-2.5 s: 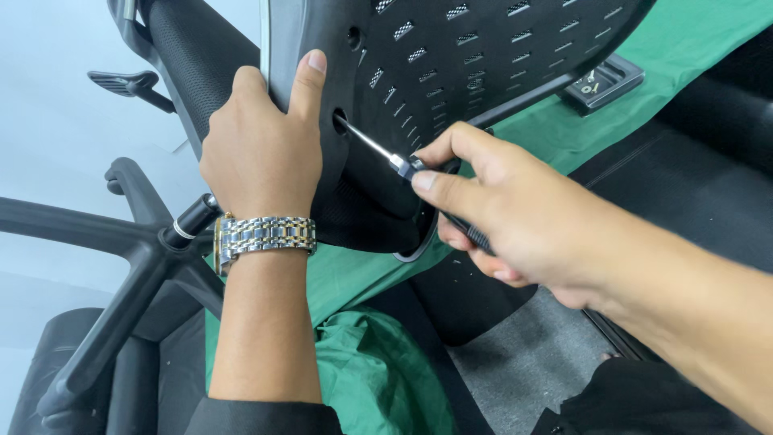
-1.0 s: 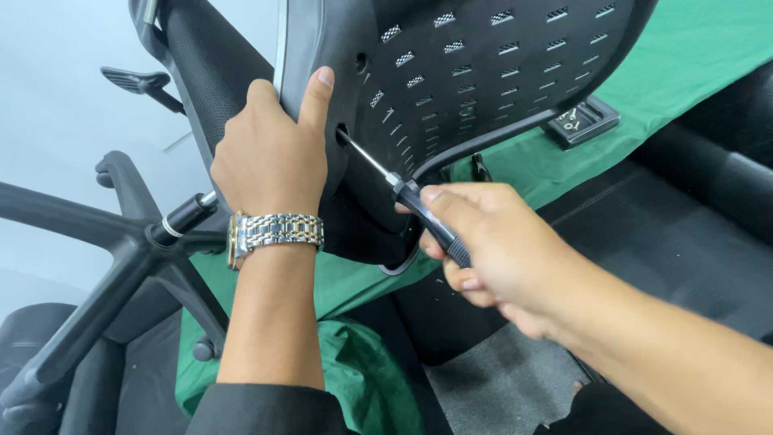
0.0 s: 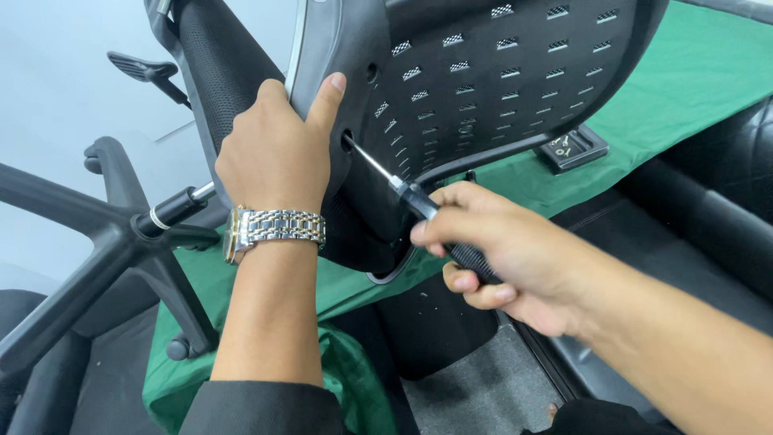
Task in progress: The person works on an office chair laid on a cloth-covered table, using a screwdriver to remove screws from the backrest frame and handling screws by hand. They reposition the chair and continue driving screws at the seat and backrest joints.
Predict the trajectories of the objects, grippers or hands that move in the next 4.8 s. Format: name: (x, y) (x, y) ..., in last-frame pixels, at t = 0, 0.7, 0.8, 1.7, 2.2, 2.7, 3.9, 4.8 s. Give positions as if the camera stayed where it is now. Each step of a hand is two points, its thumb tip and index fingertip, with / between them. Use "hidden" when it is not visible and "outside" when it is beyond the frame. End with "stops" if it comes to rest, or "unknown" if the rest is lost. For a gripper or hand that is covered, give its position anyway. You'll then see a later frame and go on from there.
black-handled screwdriver: (418, 201) (415, 202) (418, 196) (408, 196) (417, 195) (435, 199) (417, 188) (467, 162)
left hand: (339, 79)/(289, 129) (339, 80)/(290, 130) (338, 82)/(290, 131) (339, 80)/(293, 125) (340, 80)/(293, 125) (341, 79)/(294, 125) (340, 79)/(296, 125) (347, 62)/(290, 89)
right hand: (433, 206)/(435, 220) (428, 213)/(429, 214) (426, 217)/(436, 200) (423, 201)/(418, 214) (428, 216)/(436, 198) (443, 177)/(428, 210) (427, 201)/(431, 184) (489, 184)/(478, 144)

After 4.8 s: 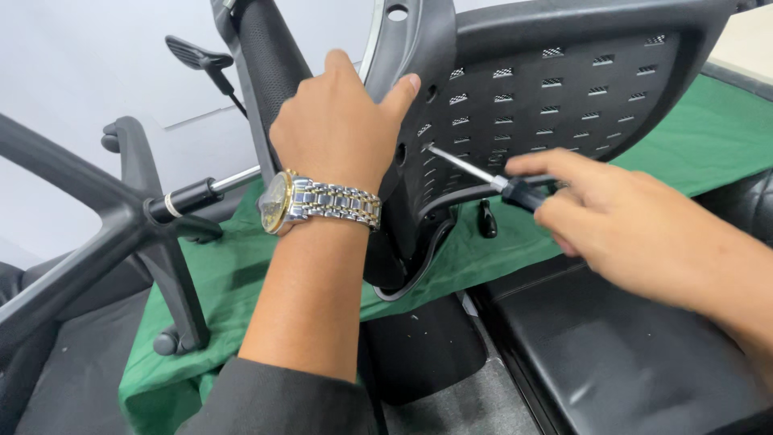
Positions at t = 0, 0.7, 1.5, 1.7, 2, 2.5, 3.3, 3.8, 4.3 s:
black-handled screwdriver: (513, 191) (486, 162) (479, 166) (479, 166) (480, 163) (508, 152) (506, 153) (492, 150) (499, 140)
left hand: (412, 79)/(349, 97) (440, 54)/(373, 68) stops
right hand: (535, 214)/(523, 174) (494, 190)/(489, 134) (487, 196)/(487, 142) (488, 194)/(486, 142) (488, 192)/(487, 136) (513, 143)/(476, 146) (525, 136)/(496, 156) (495, 143)/(490, 175) (508, 155)/(508, 165)

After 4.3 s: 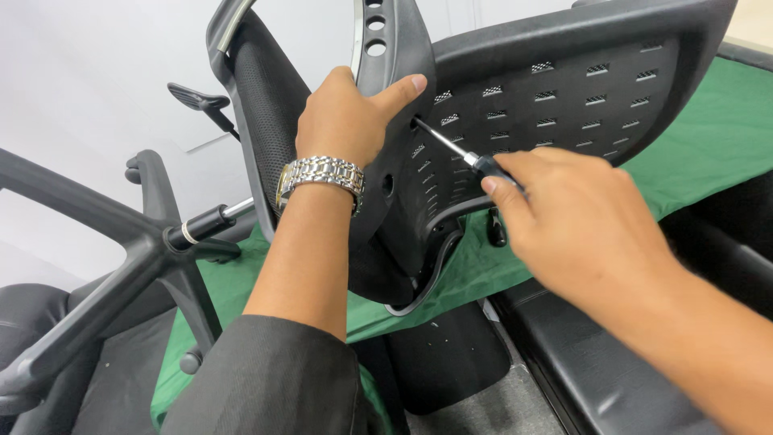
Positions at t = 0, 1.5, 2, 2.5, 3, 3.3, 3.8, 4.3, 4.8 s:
black-handled screwdriver: (486, 168) (490, 162) (493, 161) (495, 162) (496, 169) (491, 158) (499, 168) (497, 179) (504, 180)
left hand: (423, 82)/(359, 105) (425, 82)/(357, 102) (425, 82)/(361, 102) (422, 82)/(359, 96) (421, 85)/(356, 96) (421, 81)/(361, 97) (419, 85)/(355, 97) (422, 101)/(354, 98) (423, 102)/(356, 93)
right hand: (494, 183)/(497, 191) (502, 166)/(499, 180) (514, 174)/(520, 163) (509, 166)/(508, 178) (508, 149)/(480, 185) (489, 177)/(502, 188) (508, 140)/(473, 181) (461, 153)/(474, 197) (506, 151)/(461, 185)

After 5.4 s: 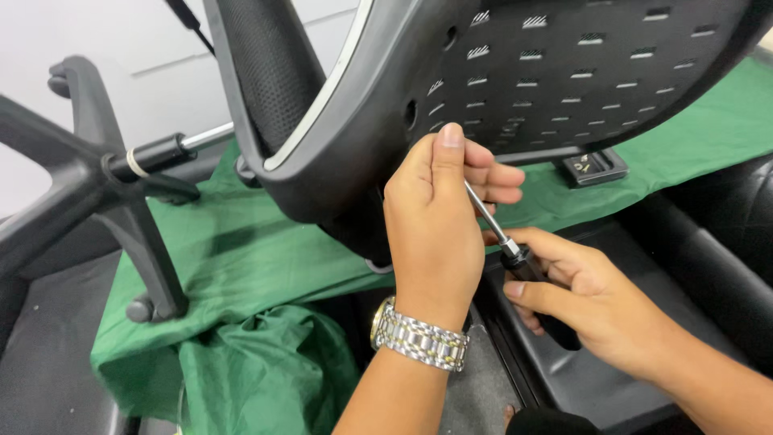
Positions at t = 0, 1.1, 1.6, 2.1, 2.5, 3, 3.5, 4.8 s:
black-handled screwdriver: (519, 261) (565, 200) (602, 175) (586, 199) (573, 219) (557, 242) (506, 301) hidden
small brass screw with washer: hidden hidden hidden hidden (600, 168) (550, 171) (502, 225) (440, 193)
left hand: (450, 126)/(487, 155) (546, 165)/(567, 181) (594, 139)/(611, 159) (601, 142)/(619, 164) (570, 155)/(585, 171) (537, 167)/(551, 179) (480, 226)/(488, 235) (429, 232)/(405, 229)
right hand: (505, 286)/(483, 245) (588, 196)/(593, 172) (613, 210)/(617, 196) (600, 179)/(598, 171) (600, 171)/(599, 172) (557, 177)/(549, 169) (501, 226)/(495, 228) (445, 199)/(450, 194)

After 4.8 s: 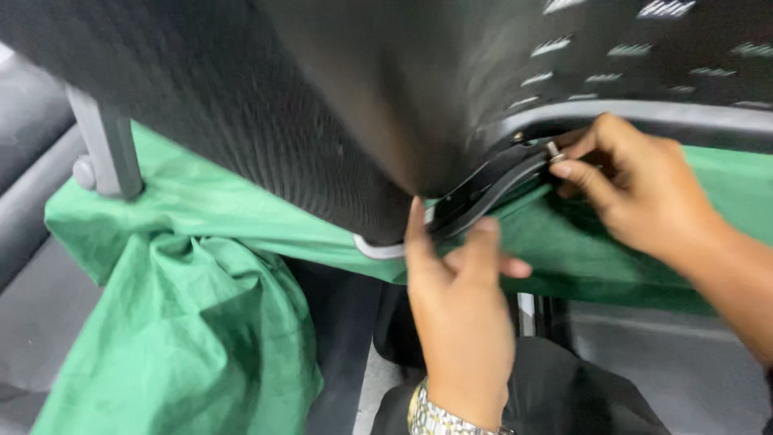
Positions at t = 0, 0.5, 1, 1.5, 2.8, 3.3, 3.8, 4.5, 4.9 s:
small brass screw with washer: (554, 153) (555, 165) (623, 175) (616, 178) (678, 143) (684, 155) (640, 176) (635, 202) (639, 202)
black mesh office chair: (405, 85) (420, 125) (442, 104) (446, 109) (441, 122) (457, 134) (456, 154) (453, 177) (452, 179)
left hand: (485, 216)/(443, 193) (492, 211)/(456, 191) (500, 205)/(458, 219) (503, 206)/(453, 197) (491, 211)/(423, 191) (490, 230)/(428, 191) (488, 238)/(417, 197) (479, 249)/(427, 194) (474, 244)/(433, 199)
right hand: (559, 170)/(574, 163) (559, 180)/(576, 173) (631, 188)/(648, 179) (619, 195)/(631, 188) (687, 150)/(685, 148) (685, 162)/(685, 165) (649, 176)/(651, 188) (648, 202)/(648, 217) (651, 201)/(653, 217)

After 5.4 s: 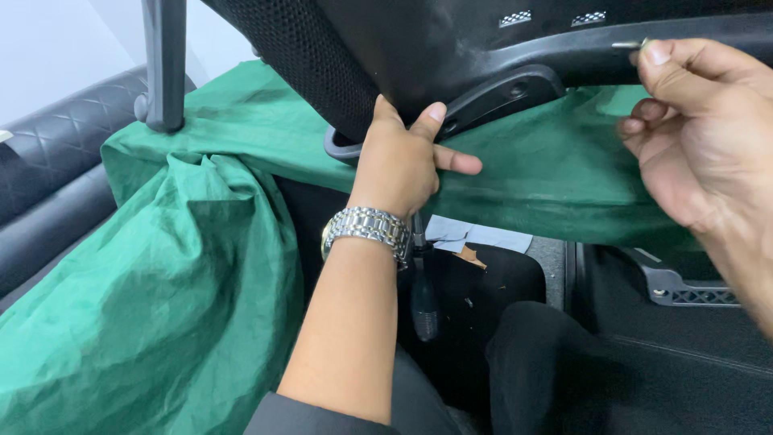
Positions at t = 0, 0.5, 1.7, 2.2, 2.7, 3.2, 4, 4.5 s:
black-handled screwdriver: (419, 260) (411, 282) hidden hidden hidden hidden hidden (410, 240)
small brass screw with washer: (632, 45) (561, 125) hidden hidden (544, 161) (561, 157) (517, 84) hidden
black mesh office chair: (425, 42) (421, 52) (361, 128) (355, 137) (410, 118) (410, 118) (410, 118) (412, 58)
left hand: (438, 106)/(397, 90) (447, 106)/(418, 94) (437, 116)/(414, 118) (431, 139)/(429, 136) (450, 110)/(395, 106) (536, 144)/(520, 154) (516, 95)/(508, 88) (513, 81)/(496, 69)
right hand: (654, 49)/(653, 66) (580, 112)/(578, 114) (540, 117)/(549, 122) (538, 130)/(551, 128) (552, 159)/(569, 139) (572, 151)/(565, 138) (524, 86)/(550, 90) (526, 84)/(553, 112)

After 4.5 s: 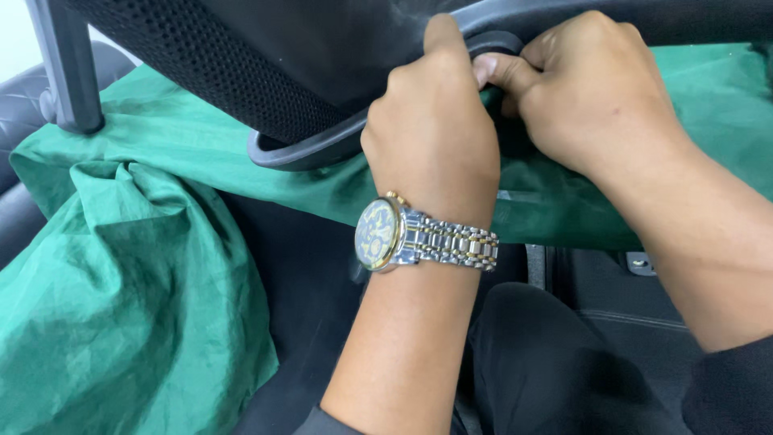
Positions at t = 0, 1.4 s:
black mesh office chair: (338, 42) (337, 99)
left hand: (468, 66)/(447, 51) (462, 85)/(463, 88)
right hand: (486, 67)/(520, 98) (670, 39)/(614, 33)

